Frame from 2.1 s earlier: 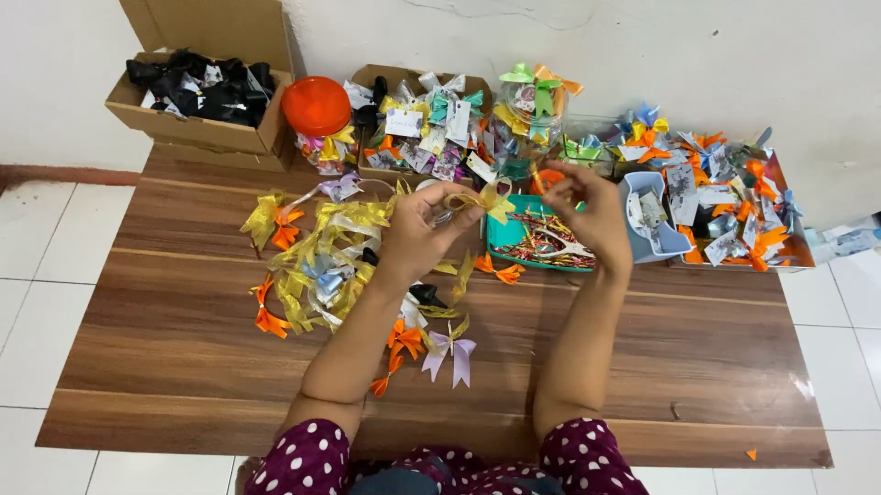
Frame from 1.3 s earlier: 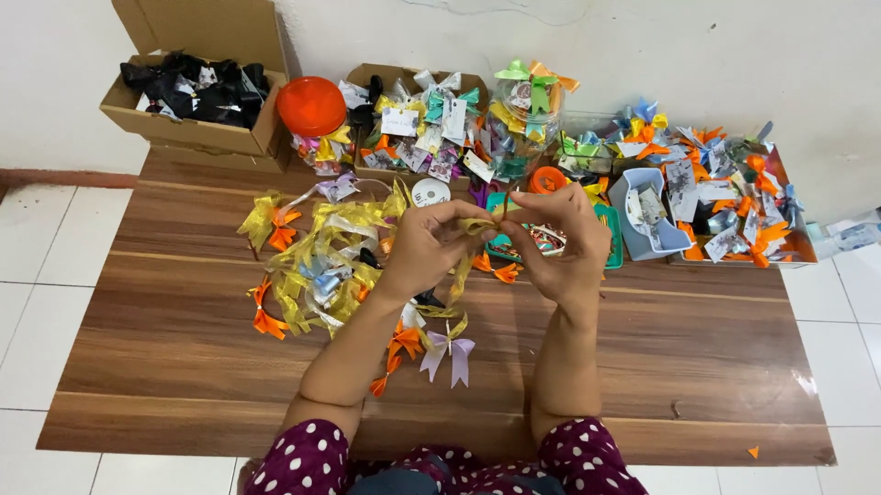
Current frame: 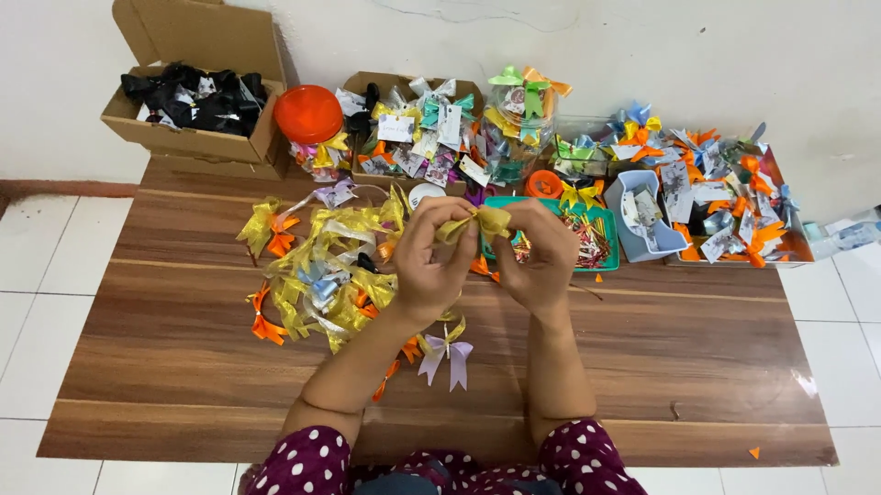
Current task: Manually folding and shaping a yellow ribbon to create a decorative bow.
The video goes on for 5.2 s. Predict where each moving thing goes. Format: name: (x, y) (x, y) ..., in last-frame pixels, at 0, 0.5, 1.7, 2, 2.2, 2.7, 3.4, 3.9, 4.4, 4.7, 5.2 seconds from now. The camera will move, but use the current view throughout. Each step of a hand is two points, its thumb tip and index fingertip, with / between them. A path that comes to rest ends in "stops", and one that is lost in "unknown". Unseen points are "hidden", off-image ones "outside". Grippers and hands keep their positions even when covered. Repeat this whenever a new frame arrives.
yellow ribbon bow: (476, 220) (481, 225) (474, 224) (479, 224) (479, 225) (491, 232) (494, 238) (495, 243) stops
gold twist tie: (476, 214) (481, 222) (476, 216) (479, 218) (478, 220) (494, 226) (497, 231) (500, 237) stops
left hand: (475, 222)/(473, 216) (481, 224)/(480, 224) (475, 217)/(471, 220) (477, 221)/(474, 223) (476, 220)/(474, 223) (480, 230)/(493, 233) (486, 235)/(493, 235) (501, 250)/(497, 234) (494, 253)/(489, 244) (492, 257)/(490, 247) (486, 251)/(484, 243)
right hand: (491, 218)/(484, 223) (479, 222)/(482, 233) (493, 223)/(494, 227) (494, 222)/(499, 220) (492, 223)/(502, 215) (503, 222)/(502, 222) (500, 230)/(492, 216) (506, 229)/(496, 231) (502, 231)/(495, 224) (504, 230)/(493, 227) (505, 237)/(497, 236)

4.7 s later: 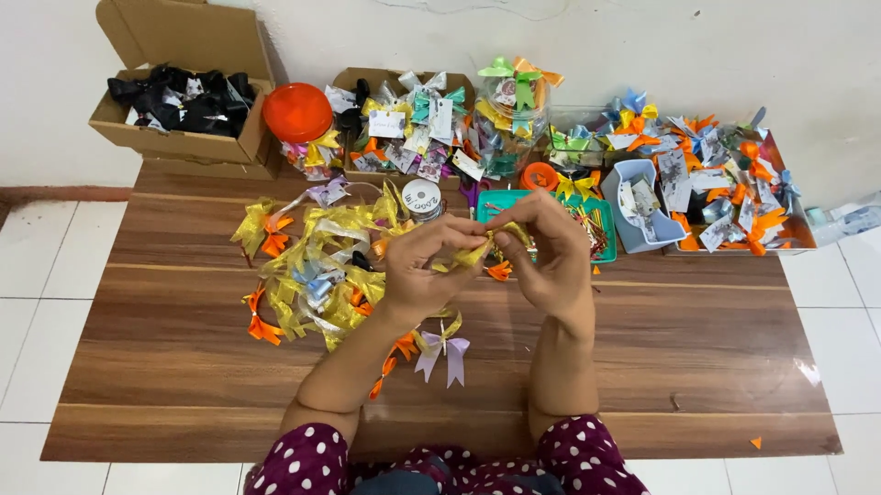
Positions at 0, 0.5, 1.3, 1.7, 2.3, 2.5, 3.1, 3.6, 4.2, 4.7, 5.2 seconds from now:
yellow ribbon bow: (489, 243) (486, 243) (476, 265) (474, 248) (475, 262) (473, 252) (468, 258) (471, 262) (491, 230) (490, 228) (480, 244)
gold twist tie: (490, 234) (492, 237) (491, 255) (486, 241) (492, 248) (492, 247) (492, 245) (492, 244) hidden hidden hidden
left hand: (486, 253)/(484, 243) (481, 248)/(478, 240) (488, 269)/(485, 260) (480, 256)/(476, 242) (491, 260)/(486, 255) (481, 256)/(475, 247) (480, 254)/(475, 251) (486, 262)/(484, 252) (482, 236)/(491, 230) stops
right hand: (498, 226)/(487, 223) (499, 232)/(490, 232) (493, 243)/(493, 250) (492, 239)/(490, 238) (499, 236)/(494, 241) (495, 232)/(483, 244) (484, 239)/(488, 243) (503, 239)/(505, 232) (492, 232)/(498, 231) (491, 225)/(493, 224) (499, 213)/(495, 229)

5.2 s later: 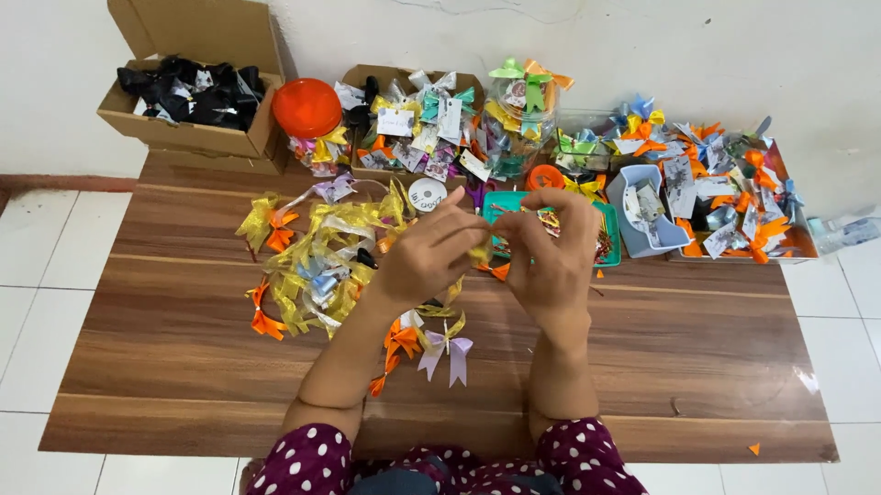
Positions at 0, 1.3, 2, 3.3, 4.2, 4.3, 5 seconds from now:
yellow ribbon bow: (486, 245) (480, 241) (478, 238) (486, 255) (488, 255) (490, 257) (494, 266)
left hand: (489, 238)/(490, 236) (477, 256)/(470, 239) (482, 242)/(470, 231) (489, 252)/(485, 249) (486, 248)/(491, 251) (487, 255)/(490, 254) (488, 269)/(494, 265)
right hand: (506, 214)/(501, 230) (509, 233)/(487, 247) (490, 245)/(478, 258) (508, 237)/(500, 230) (510, 229)/(499, 234) (511, 229)/(500, 233) (514, 242)/(505, 230)

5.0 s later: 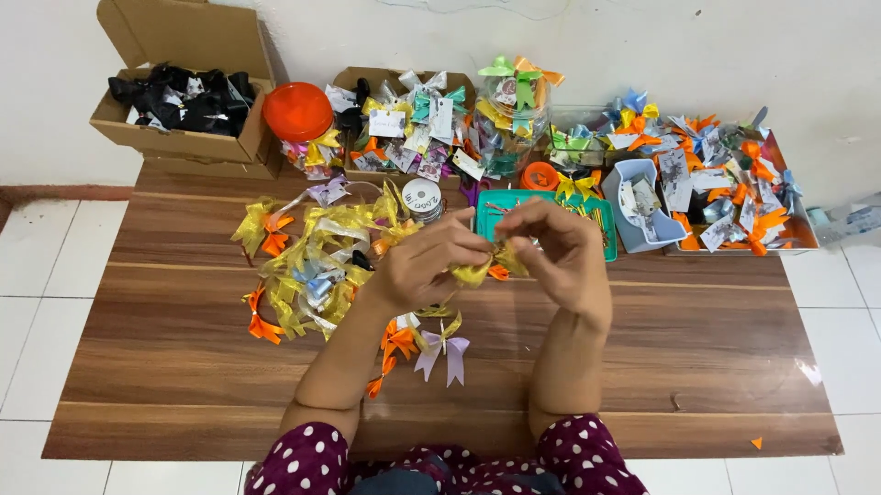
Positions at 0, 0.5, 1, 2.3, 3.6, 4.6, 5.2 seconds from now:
yellow ribbon bow: (489, 263) (481, 260) (483, 252) (475, 244) (477, 236) (467, 219) (478, 236)
gold twist tie: (497, 250) (502, 261) (506, 254) (479, 246) (486, 225) (470, 206) (489, 225)
left hand: (483, 266)/(489, 262) (473, 263)/(483, 253) (489, 258)/(484, 250) (475, 240)/(468, 234) (480, 232)/(468, 232) (477, 222)/(462, 225) (483, 239)/(472, 232)
right hand: (509, 238)/(499, 227) (501, 255)/(510, 248) (502, 255)/(508, 252) (519, 249)/(525, 220) (500, 223)/(496, 189) (476, 226)/(517, 164) (495, 225)/(501, 218)

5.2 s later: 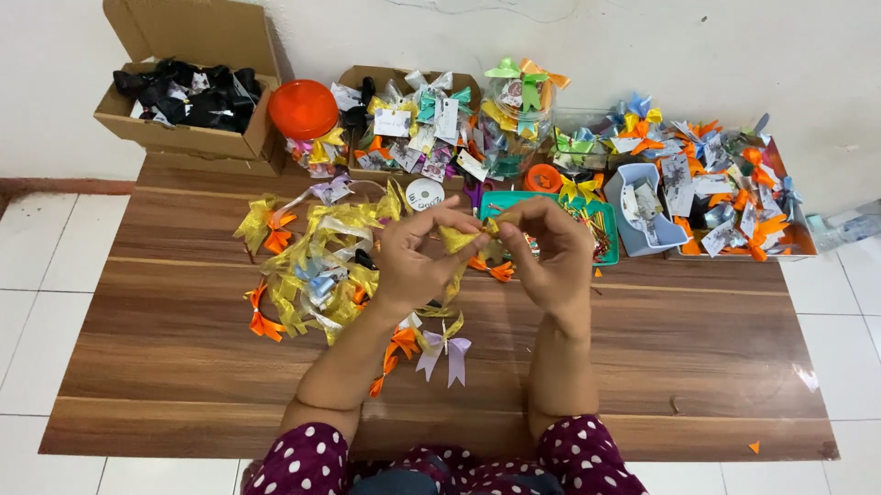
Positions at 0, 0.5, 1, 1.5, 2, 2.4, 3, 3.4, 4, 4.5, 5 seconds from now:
yellow ribbon bow: (480, 237) (482, 240) (479, 254) (483, 269) (488, 268) (484, 267) (488, 265) (484, 254) (469, 235) (482, 244) (486, 249)
gold twist tie: (491, 226) (491, 228) (494, 246) (497, 257) (498, 254) (497, 253) (498, 254) (487, 250) (470, 227) (491, 239) (502, 244)
left hand: (486, 240)/(475, 232) (483, 239)/(474, 234) (485, 251)/(481, 249) (495, 267)/(493, 266) (483, 264)/(489, 267) (489, 261)/(490, 259) (478, 258)/(488, 261) (473, 255)/(476, 255) (469, 234)/(455, 240) (486, 245)/(471, 242) (490, 250)/(482, 243)
right hand: (497, 226)/(503, 219) (506, 219)/(506, 222) (504, 231)/(498, 241) (507, 241)/(497, 263) (515, 244)/(501, 267) (510, 240)/(498, 259) (509, 228)/(495, 251) (508, 254)/(521, 198) (463, 254)/(484, 212) (499, 225)/(501, 229) (503, 228)/(507, 221)

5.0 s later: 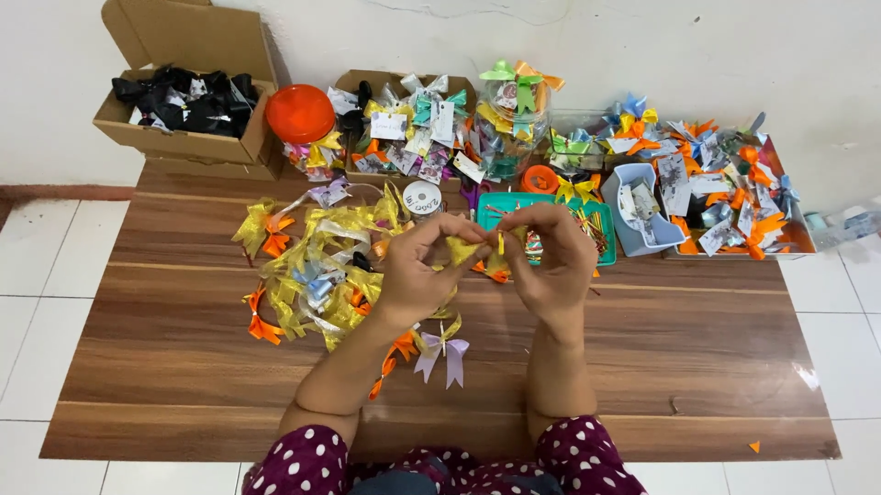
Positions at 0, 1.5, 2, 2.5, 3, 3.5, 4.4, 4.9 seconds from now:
yellow ribbon bow: (485, 249) (467, 237) (484, 237) (481, 236) (467, 229) (471, 223) (469, 219) (475, 227)
gold twist tie: (500, 243) (467, 228) (491, 243) hidden hidden hidden hidden hidden
left hand: (488, 250)/(480, 243) (473, 232)/(460, 237) (487, 248)/(476, 247) (467, 235)/(469, 234) (473, 243)/(472, 232) (469, 237)/(466, 232) (465, 226)/(461, 222) (481, 236)/(479, 227)
right hand: (501, 228)/(505, 220) (466, 254)/(478, 236) (501, 221)/(499, 225) (497, 221)/(496, 221) (491, 223)/(496, 191) (468, 249)/(500, 211) (461, 254)/(484, 184) (486, 216)/(487, 218)

